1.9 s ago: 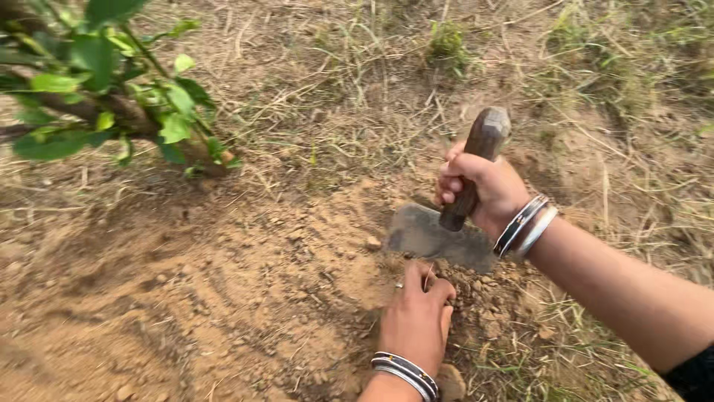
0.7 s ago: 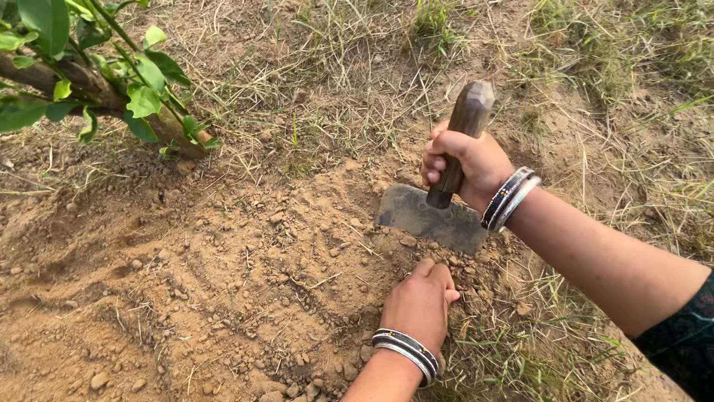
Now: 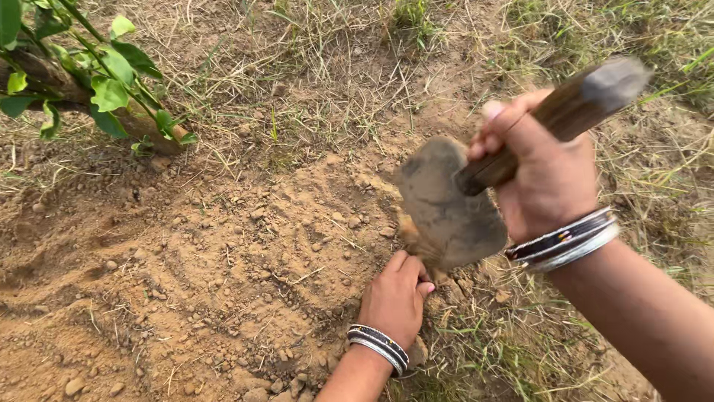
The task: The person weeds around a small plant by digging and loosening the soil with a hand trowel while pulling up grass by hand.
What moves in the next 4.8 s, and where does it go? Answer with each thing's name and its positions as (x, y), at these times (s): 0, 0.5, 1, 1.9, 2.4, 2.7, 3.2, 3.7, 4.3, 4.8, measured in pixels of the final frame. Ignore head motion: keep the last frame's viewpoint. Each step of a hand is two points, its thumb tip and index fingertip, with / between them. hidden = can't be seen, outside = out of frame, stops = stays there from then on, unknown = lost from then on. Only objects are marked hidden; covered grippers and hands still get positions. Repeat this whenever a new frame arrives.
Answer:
hand trowel with wooden handle: (477, 176) (459, 200) (447, 211) (493, 170) (482, 191) (453, 219) (427, 197) (417, 112) (370, 188) (405, 117)
left hand: (429, 284)/(419, 280) (430, 283)/(416, 272) (431, 286)/(420, 277) (431, 283)/(418, 265) (403, 253)/(394, 255) (326, 227)/(322, 224) (368, 256)/(360, 265) (367, 253)/(356, 260) (355, 248)/(350, 255) (329, 250)/(331, 258)
right hand: (495, 113)/(517, 121) (452, 152)/(474, 153) (423, 180)/(436, 178) (497, 124)/(510, 122) (476, 152)/(489, 152) (446, 187)/(458, 184) (420, 165)/(430, 163) (450, 55)/(456, 79) (364, 151)/(371, 151) (415, 87)/(430, 88)

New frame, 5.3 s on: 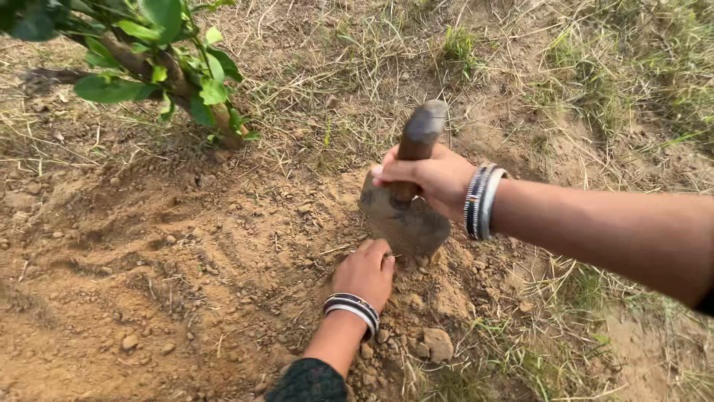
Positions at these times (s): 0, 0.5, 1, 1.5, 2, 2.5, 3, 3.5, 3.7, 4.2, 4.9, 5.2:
hand trowel with wooden handle: (404, 192) (394, 203) (493, 170) (443, 205) (410, 203) (390, 208) (381, 185) (387, 176) (368, 222) (407, 230) (368, 253) (441, 173)
left hand: (392, 256)/(385, 253) (388, 260)/(379, 269) (389, 260)/(375, 268) (384, 253)/(369, 264) (387, 243)/(375, 254) (341, 226)/(351, 232) (361, 280)/(352, 270) (323, 244)/(316, 260) (364, 286)/(339, 290) (382, 308)/(377, 300) (350, 327)/(339, 303) (349, 276)/(339, 277)
right hand: (379, 173)/(387, 166) (387, 179)/(399, 184) (659, 139)/(573, 154) (553, 151)/(512, 164) (478, 149)/(453, 169) (403, 162)/(411, 174) (364, 170)/(375, 169) (409, 136)/(419, 147) (370, 178)/(380, 183) (446, 143)/(431, 176) (380, 185)/(383, 197) (498, 90)/(494, 109)

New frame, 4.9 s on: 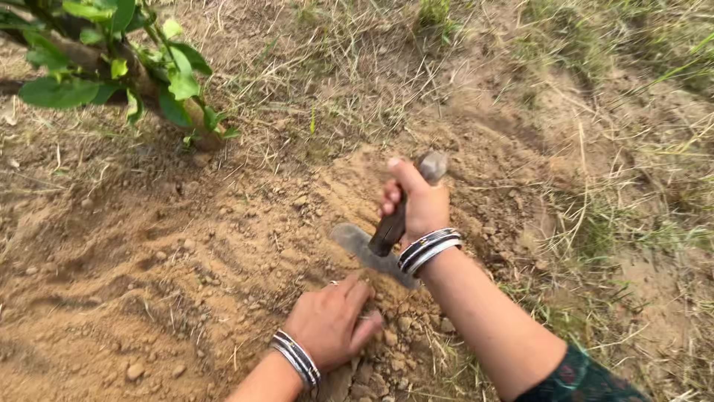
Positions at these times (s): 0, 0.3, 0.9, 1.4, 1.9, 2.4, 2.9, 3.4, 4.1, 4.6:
hand trowel with wooden handle: (387, 234) (459, 138) (481, 142) (446, 198) (494, 106) (483, 112) (423, 189) (455, 85) (404, 185) (448, 135)
left hand: (379, 313)/(363, 290) (369, 261)/(357, 263) (387, 255)/(373, 256) (430, 292)/(412, 276) (410, 262)/(411, 239) (359, 233)/(362, 237) (381, 249)/(378, 245) (381, 249)/(380, 240) (362, 239)/(366, 238) (418, 253)/(397, 238)
right hand: (391, 160)/(396, 173) (517, 36)/(516, 59) (561, 41)/(546, 66) (477, 128)/(477, 140) (573, 6)/(556, 32) (563, 15)/(559, 23) (437, 130)/(441, 136) outside/(506, 5) (410, 120)/(410, 127) (454, 64)/(467, 70)

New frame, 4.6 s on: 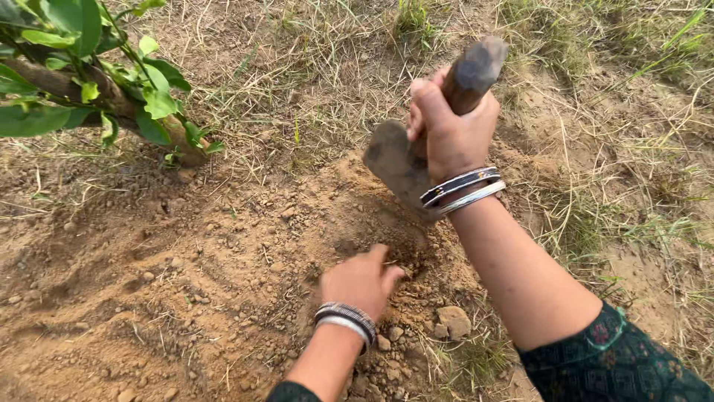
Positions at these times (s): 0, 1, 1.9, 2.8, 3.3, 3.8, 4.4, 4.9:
hand trowel with wooden handle: (418, 152) (420, 175) (419, 178) (403, 198) (408, 161) (375, 125) (462, 117) (646, 69)
left hand: (400, 268)/(379, 253) (393, 297)/(372, 295) (383, 280)/(377, 268) (379, 263)/(373, 265) (318, 206)/(327, 216) (335, 162)/(347, 164) (403, 115)/(399, 120) (539, 81)/(538, 79)
right hand: (418, 83)/(432, 88) (420, 120)/(431, 120) (421, 117)/(431, 118) (398, 155)/(404, 150) (393, 124)/(406, 138) (360, 140)/(368, 134) (442, 110)/(448, 113) (612, 56)/(620, 58)

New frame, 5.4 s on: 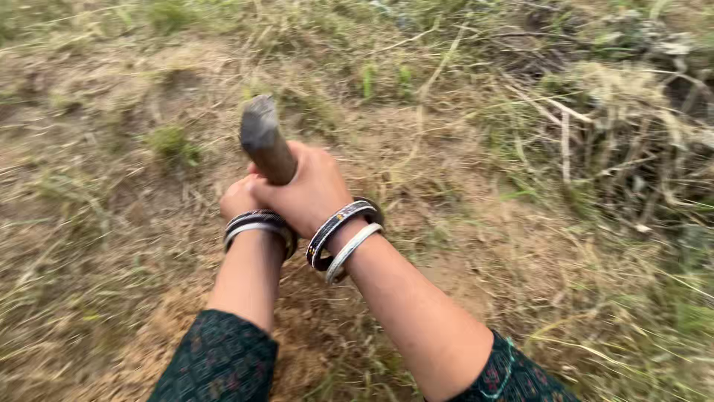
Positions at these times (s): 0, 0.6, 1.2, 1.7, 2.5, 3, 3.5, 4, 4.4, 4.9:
hand trowel with wooden handle: (281, 173) (217, 216) (204, 208) (198, 211) (162, 186) (192, 175) (202, 169) (168, 141) (114, 152) (146, 155)
left hand: (276, 174)/(280, 180) (220, 283)/(204, 263) (205, 273)/(180, 254) (212, 266)/(175, 247) (176, 239)/(173, 243) (206, 255)/(170, 239) (223, 266)/(198, 256) (218, 269)/(184, 246) (227, 276)/(191, 250) (228, 277)/(184, 245)
right hand: (259, 179)/(263, 164) (182, 207)/(200, 200) (187, 188)/(195, 184) (179, 195)/(187, 193) (114, 193)/(123, 192) (129, 144)/(149, 144) (143, 130)/(168, 136) (104, 99)/(126, 108) (66, 164)/(95, 162) (88, 151)/(110, 150)

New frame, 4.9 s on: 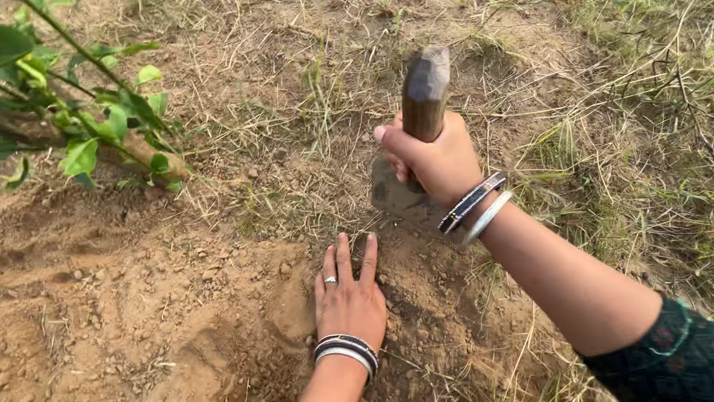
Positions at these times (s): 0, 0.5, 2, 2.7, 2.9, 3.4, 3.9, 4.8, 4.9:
hand trowel with wooden handle: (416, 168) (415, 183) (411, 214) (412, 171) (400, 248) (414, 239) (418, 222) (409, 240) (434, 216)
left hand: (373, 288)/(368, 232) (375, 273)/(343, 257) (417, 325)/(384, 311) (405, 316)/(393, 317) (400, 314)/(392, 317) (401, 305)/(390, 313) (395, 298)/(389, 308) (337, 249)/(355, 242) (337, 249)/(357, 253)
right hand: (380, 133)/(395, 141) (378, 147)/(398, 149) (397, 167)/(405, 164) (415, 115)/(427, 113) (386, 211)/(391, 206) (394, 194)/(406, 203) (415, 178)/(430, 184) (385, 206)/(399, 210) (412, 158)/(422, 170)

